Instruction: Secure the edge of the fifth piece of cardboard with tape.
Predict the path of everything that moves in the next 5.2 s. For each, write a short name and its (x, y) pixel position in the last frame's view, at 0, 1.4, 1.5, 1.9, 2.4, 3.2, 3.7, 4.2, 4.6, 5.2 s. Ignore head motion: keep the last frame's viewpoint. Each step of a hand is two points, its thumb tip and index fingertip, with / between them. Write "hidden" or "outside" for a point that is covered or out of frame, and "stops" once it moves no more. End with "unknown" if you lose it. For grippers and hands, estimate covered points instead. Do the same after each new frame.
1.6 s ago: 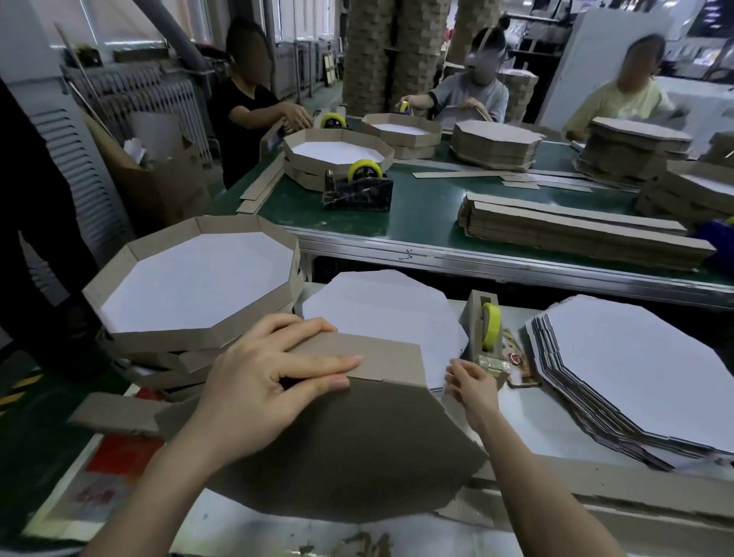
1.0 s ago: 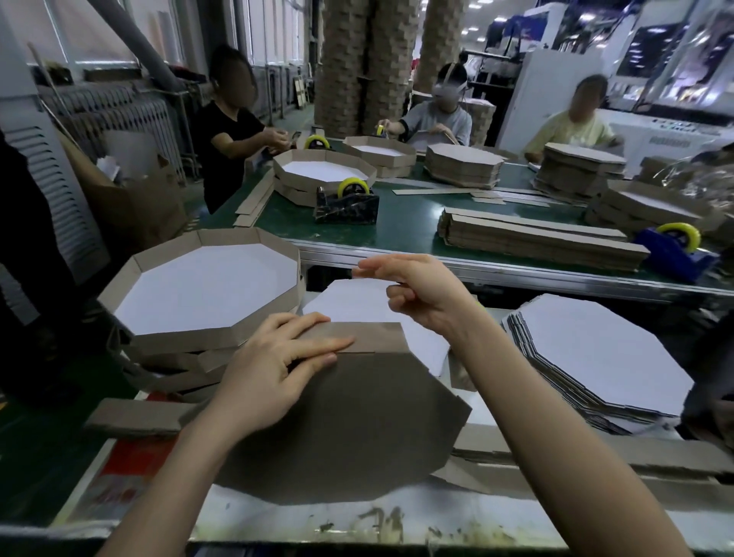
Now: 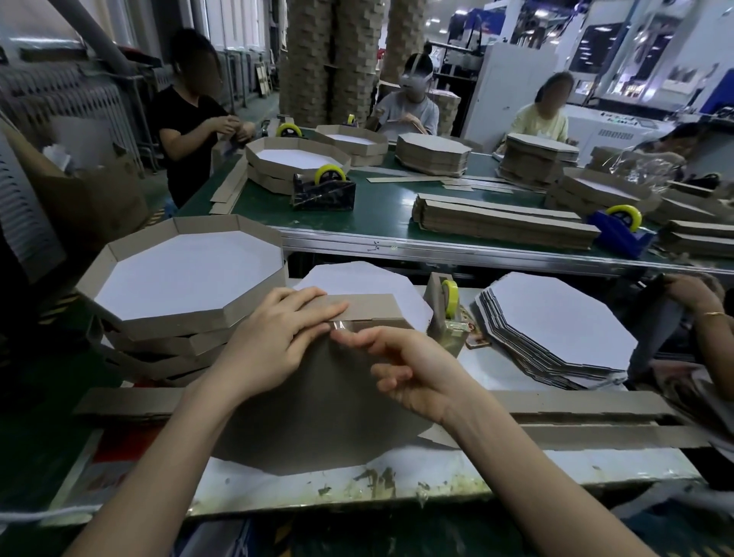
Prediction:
octagonal cardboard tray with side strip: (323, 385) (326, 380) (328, 379) (326, 378) (327, 379) (327, 377) (328, 378) (370, 378) (363, 378) (360, 381)
left hand: (322, 320)/(344, 296) (319, 318)/(346, 291) (322, 317)/(344, 292) (321, 320)/(341, 291) (347, 309)/(347, 294) (337, 358)/(326, 282) (395, 342)/(361, 270) (361, 347)/(328, 307) (384, 338)/(365, 287) (361, 332)/(348, 296)
right hand: (360, 352)/(349, 340) (361, 329)/(355, 296) (363, 329)/(358, 302) (344, 327)/(344, 311) (341, 336)/(344, 333) (346, 312)/(348, 288) (392, 303)/(393, 341) (406, 297)/(404, 302) (389, 311)/(387, 312) (389, 299)/(394, 319)

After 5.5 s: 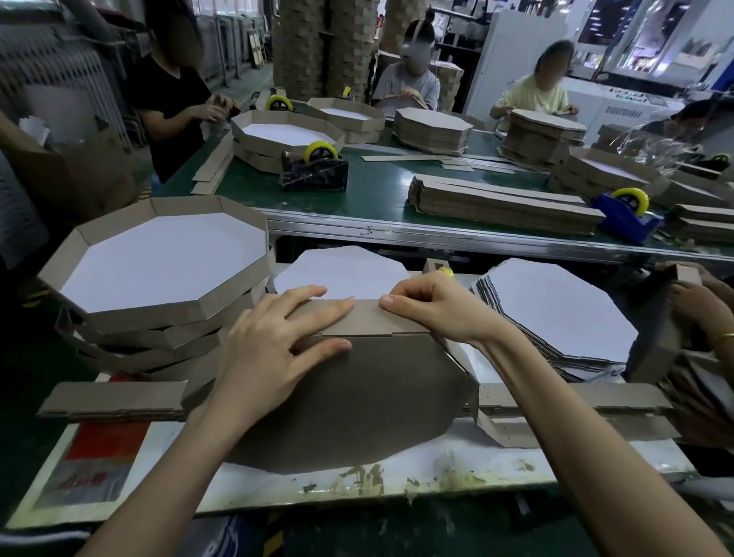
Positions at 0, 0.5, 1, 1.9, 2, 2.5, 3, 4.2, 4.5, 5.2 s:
octagonal cardboard tray with side strip: (342, 388) (340, 388) (346, 383) (392, 340) (391, 339) (392, 342) (386, 346) (329, 399) (323, 403) (321, 396)
piece of clear tape: hidden hidden hidden hidden hidden (457, 323) (453, 337) (347, 294) (351, 314) (356, 330)
left hand: (343, 334)/(348, 294) (339, 333)/(351, 302) (361, 331)/(378, 312) (407, 300)/(418, 293) (408, 298)/(419, 292) (407, 298)/(418, 291) (399, 299)/(410, 293) (346, 326)/(331, 271) (344, 326)/(352, 283) (341, 319)/(357, 296)
right hand: (381, 297)/(384, 318) (374, 293)/(391, 321) (416, 264)/(407, 280) (445, 312)/(448, 314) (447, 307)/(451, 312) (455, 333)/(455, 340) (445, 348)/(443, 352) (385, 299)/(366, 283) (391, 327)/(380, 303) (393, 352)/(400, 336)

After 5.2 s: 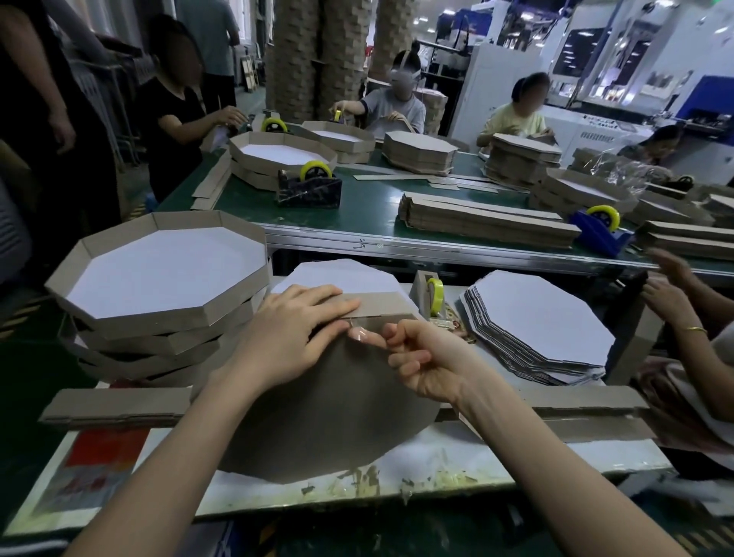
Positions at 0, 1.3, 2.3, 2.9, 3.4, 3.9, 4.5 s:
octagonal cardboard tray with side strip: (323, 388) (328, 382) (333, 378) (353, 382) (350, 385) (361, 378) (392, 349)
left hand: (342, 317)/(356, 297) (365, 307)/(360, 297) (410, 327)/(374, 293) (326, 344)/(306, 299) (364, 334)/(368, 304) (382, 331)/(394, 314) (408, 311)/(419, 301)
right hand: (389, 347)/(396, 332) (359, 324)/(367, 330) (397, 289)/(376, 294) (388, 302)/(402, 317) (383, 302)/(390, 319) (412, 279)/(410, 300) (447, 322)/(445, 320)

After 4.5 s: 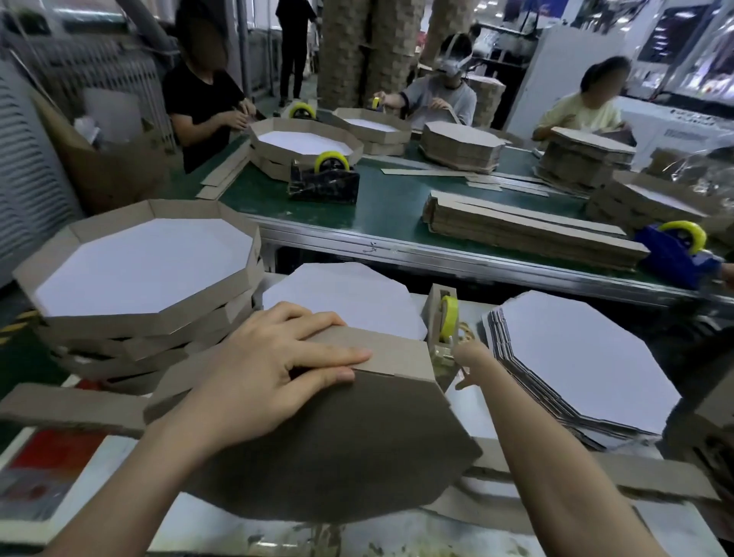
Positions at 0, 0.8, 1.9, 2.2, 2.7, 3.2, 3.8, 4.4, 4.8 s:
octagonal cardboard tray with side strip: (318, 427) (325, 410) (286, 438) (269, 453) (256, 467) (258, 466) (255, 456) (262, 454) (267, 450)
piece of clear tape: hidden (455, 351) (378, 303) (331, 283) (311, 366) (313, 380) (319, 370) (335, 374) hidden
left hand: (349, 374)/(377, 355) (354, 349)/(373, 334) (300, 361)/(324, 336) (300, 361)/(315, 309) (291, 372)/(300, 313) (293, 369)/(324, 344) (290, 354)/(324, 332) (329, 361)/(338, 338) (327, 388)/(334, 326)
right hand: (455, 352)/(455, 349) (459, 360)/(453, 365) (375, 301)/(380, 271) (354, 288)/(337, 287) (358, 387)/(320, 374) (356, 403)/(340, 402) (329, 373)/(323, 350) (328, 385)/(324, 377) (397, 321)/(387, 331)

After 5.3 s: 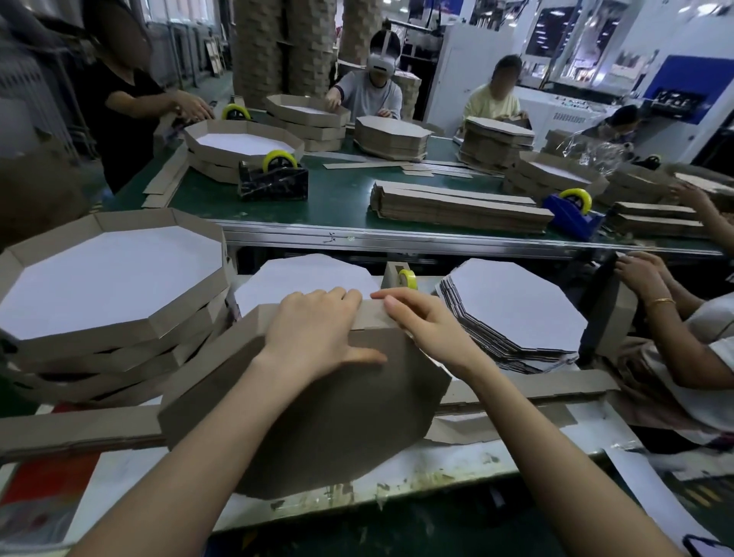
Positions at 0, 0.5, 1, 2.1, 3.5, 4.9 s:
octagonal cardboard tray with side strip: (307, 400) (328, 395) (316, 405) (314, 399) (350, 343) (332, 350)
left hand: (392, 352)/(357, 306) (333, 370)/(291, 308) (333, 358)/(319, 308) (321, 345)/(331, 320) (351, 294)/(361, 277) (333, 298)/(344, 286)
right hand: (384, 300)/(369, 302) (376, 295)/(393, 318) (342, 314)/(347, 327) (346, 303)/(357, 332) (413, 306)/(414, 308) (404, 335)/(401, 337)

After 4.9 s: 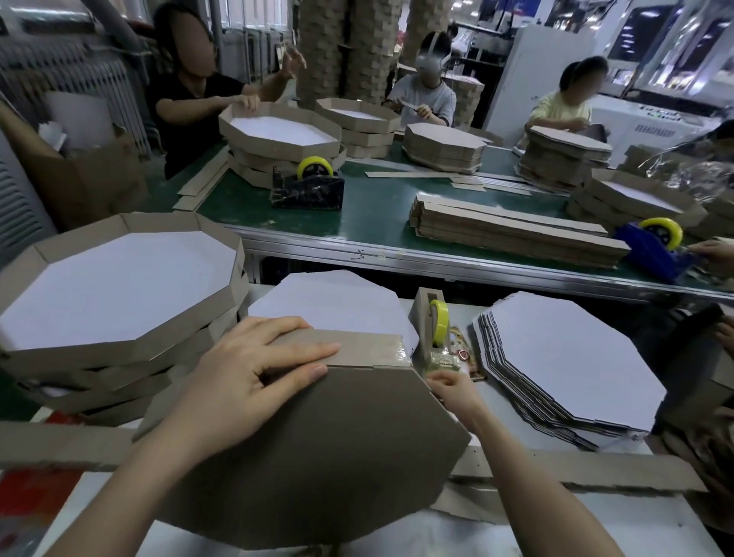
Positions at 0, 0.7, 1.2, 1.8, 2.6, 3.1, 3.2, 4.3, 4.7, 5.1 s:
octagonal cardboard tray with side strip: (306, 440) (267, 491) (262, 510) (264, 513) (268, 501) (260, 512) (260, 509) (272, 505) (317, 520) (308, 528)
piece of clear tape: (437, 365) (342, 297) (319, 386) (316, 416) (327, 409) (314, 423) (314, 421) hidden hidden hidden
left hand: (318, 367)/(339, 346) (294, 405)/(284, 384) (296, 412)/(288, 370) (294, 407)/(316, 361) (292, 399)/(329, 365) (292, 398)/(328, 366) (292, 397)/(328, 365) (425, 460)/(380, 377) (309, 485)/(288, 386) (297, 483)/(285, 383)
right hand: (426, 383)/(422, 384) (370, 298)/(354, 293) (374, 405)/(360, 364) (385, 440)/(381, 413) (353, 432)/(344, 448) (330, 416)/(330, 412) (326, 417)/(330, 417) (401, 375)/(406, 422) (383, 385)/(386, 401) (360, 394)/(362, 401)

